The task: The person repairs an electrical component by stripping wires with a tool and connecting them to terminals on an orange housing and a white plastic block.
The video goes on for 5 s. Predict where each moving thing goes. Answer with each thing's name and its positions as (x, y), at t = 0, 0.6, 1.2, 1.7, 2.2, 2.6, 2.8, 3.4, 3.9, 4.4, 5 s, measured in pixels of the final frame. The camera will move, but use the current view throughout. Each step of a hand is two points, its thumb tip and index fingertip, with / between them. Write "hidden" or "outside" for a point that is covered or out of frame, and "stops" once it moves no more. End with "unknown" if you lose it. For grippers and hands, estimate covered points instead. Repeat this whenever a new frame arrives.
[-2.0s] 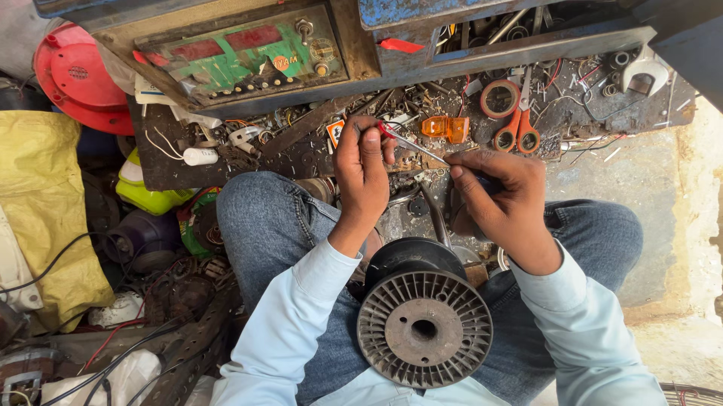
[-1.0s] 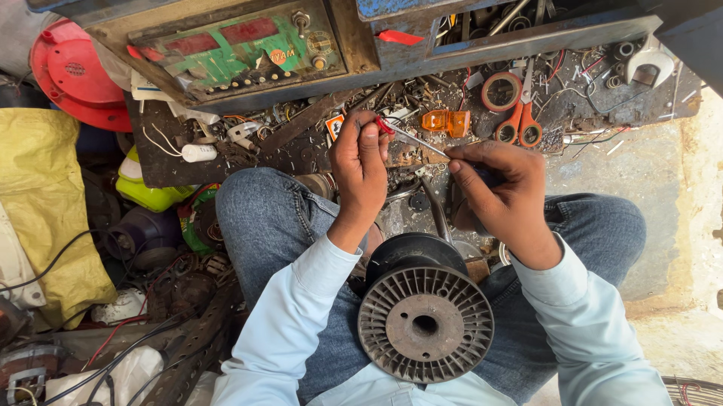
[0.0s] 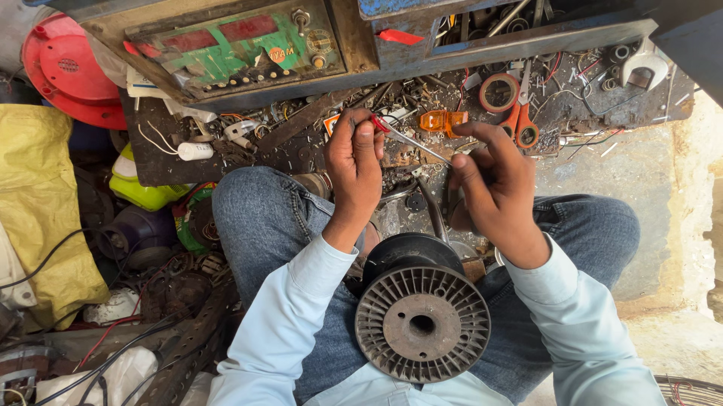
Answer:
blue-handled screwdriver: (450, 162) (477, 138) (470, 143) (465, 149) (550, 148) (475, 156) (461, 169) (454, 171) (453, 172) (455, 173) (459, 176)
red two-pin plug insert: (377, 124) (430, 153) (437, 158) (434, 164) (407, 154) (400, 143) (384, 138) (382, 131) (382, 130) (384, 131) (388, 138)
left hand: (368, 121)/(380, 126) (420, 147)/(423, 147) (426, 149)/(426, 151) (430, 156)/(447, 170) (391, 143)/(414, 163) (382, 140)/(404, 137) (367, 133)/(386, 127) (370, 135)/(382, 120) (371, 132)/(376, 122) (375, 135)/(377, 125) (383, 143)/(380, 136)
right hand: (454, 158)/(460, 131) (461, 157)/(465, 155) (459, 149)/(468, 151) (454, 157)/(460, 161) (524, 137)/(529, 145) (483, 163)/(495, 145) (465, 177)/(475, 170) (457, 177)/(467, 168) (458, 181)/(465, 172) (461, 179)/(470, 173) (467, 178)/(478, 175)

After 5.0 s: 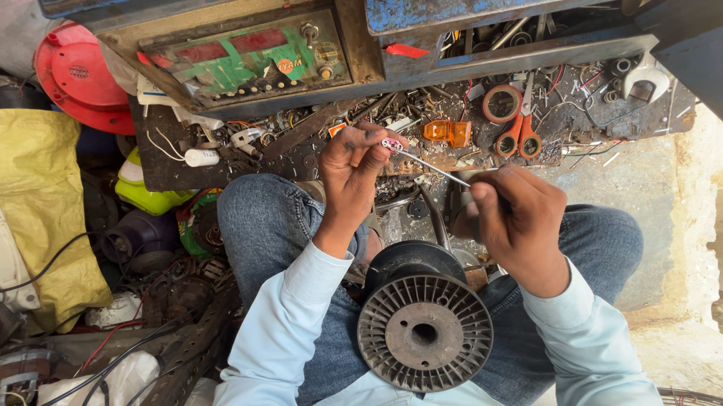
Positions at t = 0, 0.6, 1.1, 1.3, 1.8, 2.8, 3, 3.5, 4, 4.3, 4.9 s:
blue-handled screwdriver: (461, 183) (462, 184) (512, 174) (494, 166) (527, 187) (572, 120) (580, 108) (541, 104) stops
red two-pin plug insert: (391, 144) (388, 145) (396, 148) (430, 171) (449, 173) (403, 145) (407, 147) (415, 149) (418, 150) (419, 152) (419, 156)
orange plug housing half: (437, 131) (437, 131) (437, 131) (437, 131) (437, 131) (437, 131) (437, 131) (437, 131) (437, 135) (441, 146) (419, 156)
left hand: (386, 149)/(383, 143) (382, 151)/(379, 143) (384, 155)/(387, 145) (424, 168)/(419, 160) (442, 171)/(440, 169) (396, 142)/(400, 137) (402, 142)/(407, 139) (409, 147)/(412, 143) (414, 146)/(417, 138) (414, 150)/(415, 142) (414, 149)/(413, 147)
right hand: (469, 185)/(479, 182) (461, 192)/(482, 183) (486, 176)/(500, 162) (437, 199)/(472, 185) (451, 185)/(493, 192) (534, 133)/(557, 137) (554, 106)/(563, 103) (457, 149)/(455, 122) (440, 147)/(434, 118) (441, 159)/(448, 133) (420, 167)/(424, 144)

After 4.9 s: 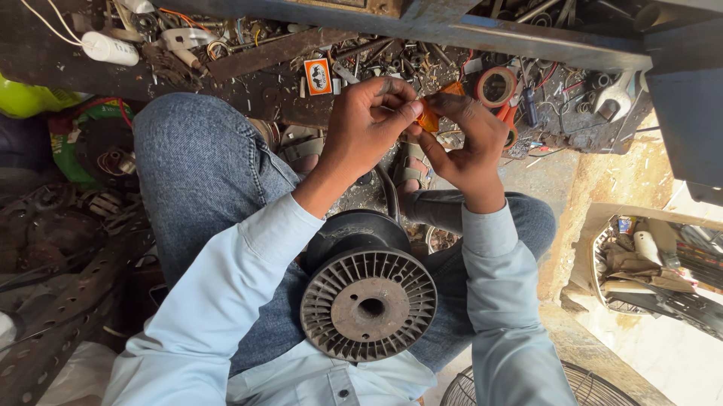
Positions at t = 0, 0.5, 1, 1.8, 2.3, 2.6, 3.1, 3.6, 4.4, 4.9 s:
red two-pin plug insert: (418, 116) (420, 109) (429, 113) (431, 111) (430, 116) (438, 109) (441, 119) (443, 122) (429, 118) (429, 115)
orange plug housing half: (427, 117) (438, 117) (433, 122) (433, 118) (431, 125) (435, 125) (438, 124) (441, 126) (437, 128) (433, 129)
left hand: (416, 106)/(413, 103) (430, 120)/(424, 101) (425, 115)/(422, 95) (427, 117)/(421, 106) (424, 117)/(417, 105) (432, 121)/(430, 95) (440, 134)/(430, 108) (443, 134)/(433, 118) (416, 109)/(426, 113) (425, 121)/(425, 108)
right hand: (417, 129)/(434, 104) (427, 120)/(435, 108) (434, 124)/(429, 112) (434, 124)/(435, 104) (430, 128)/(434, 109) (440, 121)/(438, 108) (453, 128)/(448, 109) (454, 131)/(451, 111) (446, 118)/(447, 108) (440, 120)/(444, 112)

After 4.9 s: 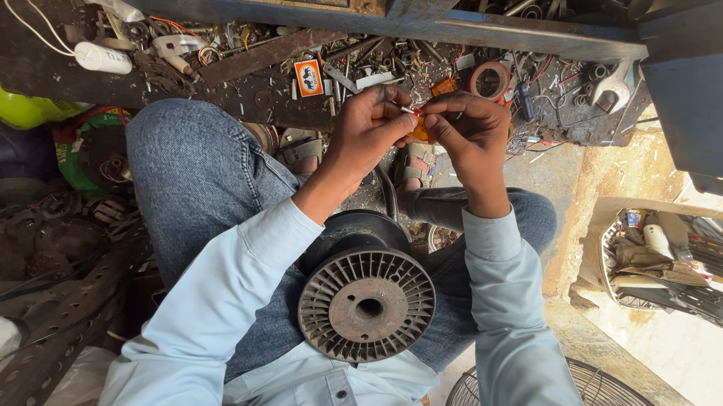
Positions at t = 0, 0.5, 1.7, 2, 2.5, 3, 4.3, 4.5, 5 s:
red two-pin plug insert: (416, 114) (389, 90) (386, 86) (386, 85) (387, 86) (387, 86) (389, 88) (390, 89) (414, 105)
orange plug housing half: (421, 129) (403, 97) (400, 93) (400, 93) (402, 94) (402, 93) (404, 95) (405, 97) (426, 121)
orange plug housing half: (444, 87) (444, 87) (444, 87) (435, 95) (436, 95) (434, 92) (454, 110) (457, 107) (430, 116)
left hand: (411, 121)/(411, 108) (388, 95)/(391, 85) (386, 91)/(389, 80) (384, 92)/(388, 81) (385, 92)/(389, 82) (385, 90)/(388, 80) (388, 93)/(392, 84) (388, 94)/(392, 84) (409, 113)/(413, 101)
right hand: (427, 119)/(430, 111) (469, 98)/(471, 82) (433, 115)/(431, 83) (440, 109)/(444, 92) (448, 105)/(450, 92) (441, 107)/(446, 91) (451, 115)/(448, 97) (451, 112)/(453, 85) (412, 135)/(437, 101)

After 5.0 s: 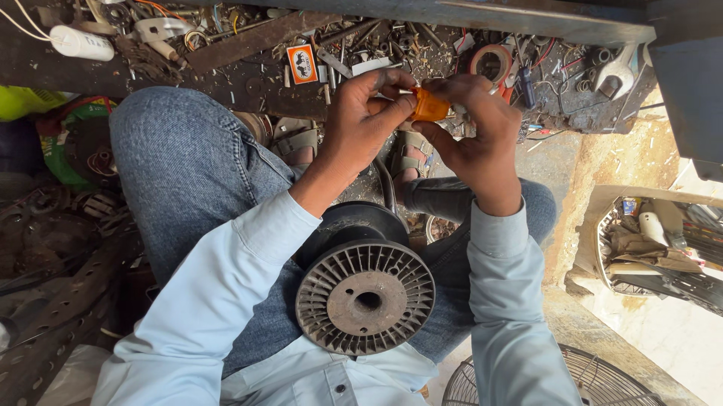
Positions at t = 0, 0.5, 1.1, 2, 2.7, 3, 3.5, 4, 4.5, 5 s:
orange plug housing half: (433, 104) (426, 104) (417, 104) (415, 94) (423, 96) (426, 92) (433, 95) (420, 104) (429, 101) (431, 102)
left hand: (410, 101)/(413, 88) (408, 104)/(415, 89) (399, 103)/(409, 89) (413, 117)/(406, 62) (422, 113)/(410, 69) (422, 105)/(414, 79) (411, 96)/(409, 91) (410, 85)/(408, 80) (390, 66)/(386, 68) (415, 91)/(402, 98)
right hand: (413, 124)/(440, 88) (405, 128)/(418, 98) (402, 127)/(413, 99) (423, 114)/(429, 88) (425, 118)/(436, 88) (426, 113)/(447, 87) (434, 113)/(447, 90) (423, 122)/(433, 99) (429, 119)/(440, 96) (432, 119)/(444, 95)

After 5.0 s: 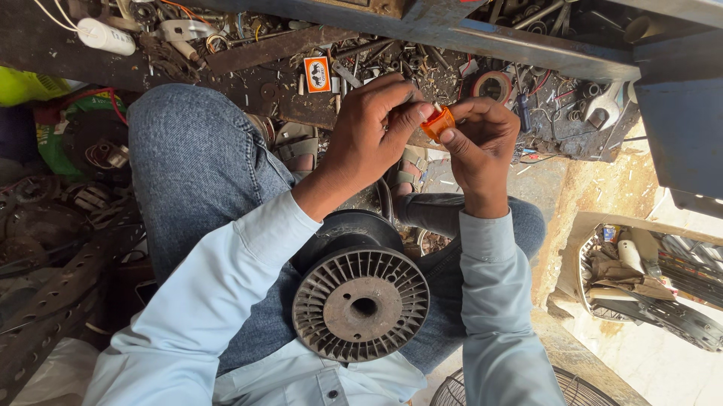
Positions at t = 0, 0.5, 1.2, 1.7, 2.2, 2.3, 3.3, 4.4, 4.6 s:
red two-pin plug insert: (434, 114) (427, 114) (428, 110) (412, 112) (391, 85) (391, 84) (396, 91) (412, 110) (414, 114)
orange plug housing half: (439, 124) (429, 126) (431, 128) (425, 124) (408, 97) (409, 96) (415, 102) (422, 119) (424, 127)
orange plug housing half: (444, 117) (434, 119) (436, 117) (427, 113) (410, 88) (410, 87) (416, 93) (425, 112) (427, 118)
left hand: (431, 106)/(418, 111) (425, 101)/(425, 103) (432, 113)/(428, 94) (420, 119)/(417, 105) (396, 88)/(394, 77) (397, 90)/(395, 80) (404, 98)/(403, 87) (418, 117)/(415, 100) (419, 122)/(417, 106)
right hand: (443, 134)/(454, 112) (433, 135)/(444, 114) (434, 132)/(446, 112) (435, 118)/(460, 104) (439, 119)/(440, 113) (434, 121)/(436, 112) (442, 116)/(443, 107) (427, 124)/(435, 119) (426, 128)/(438, 118)

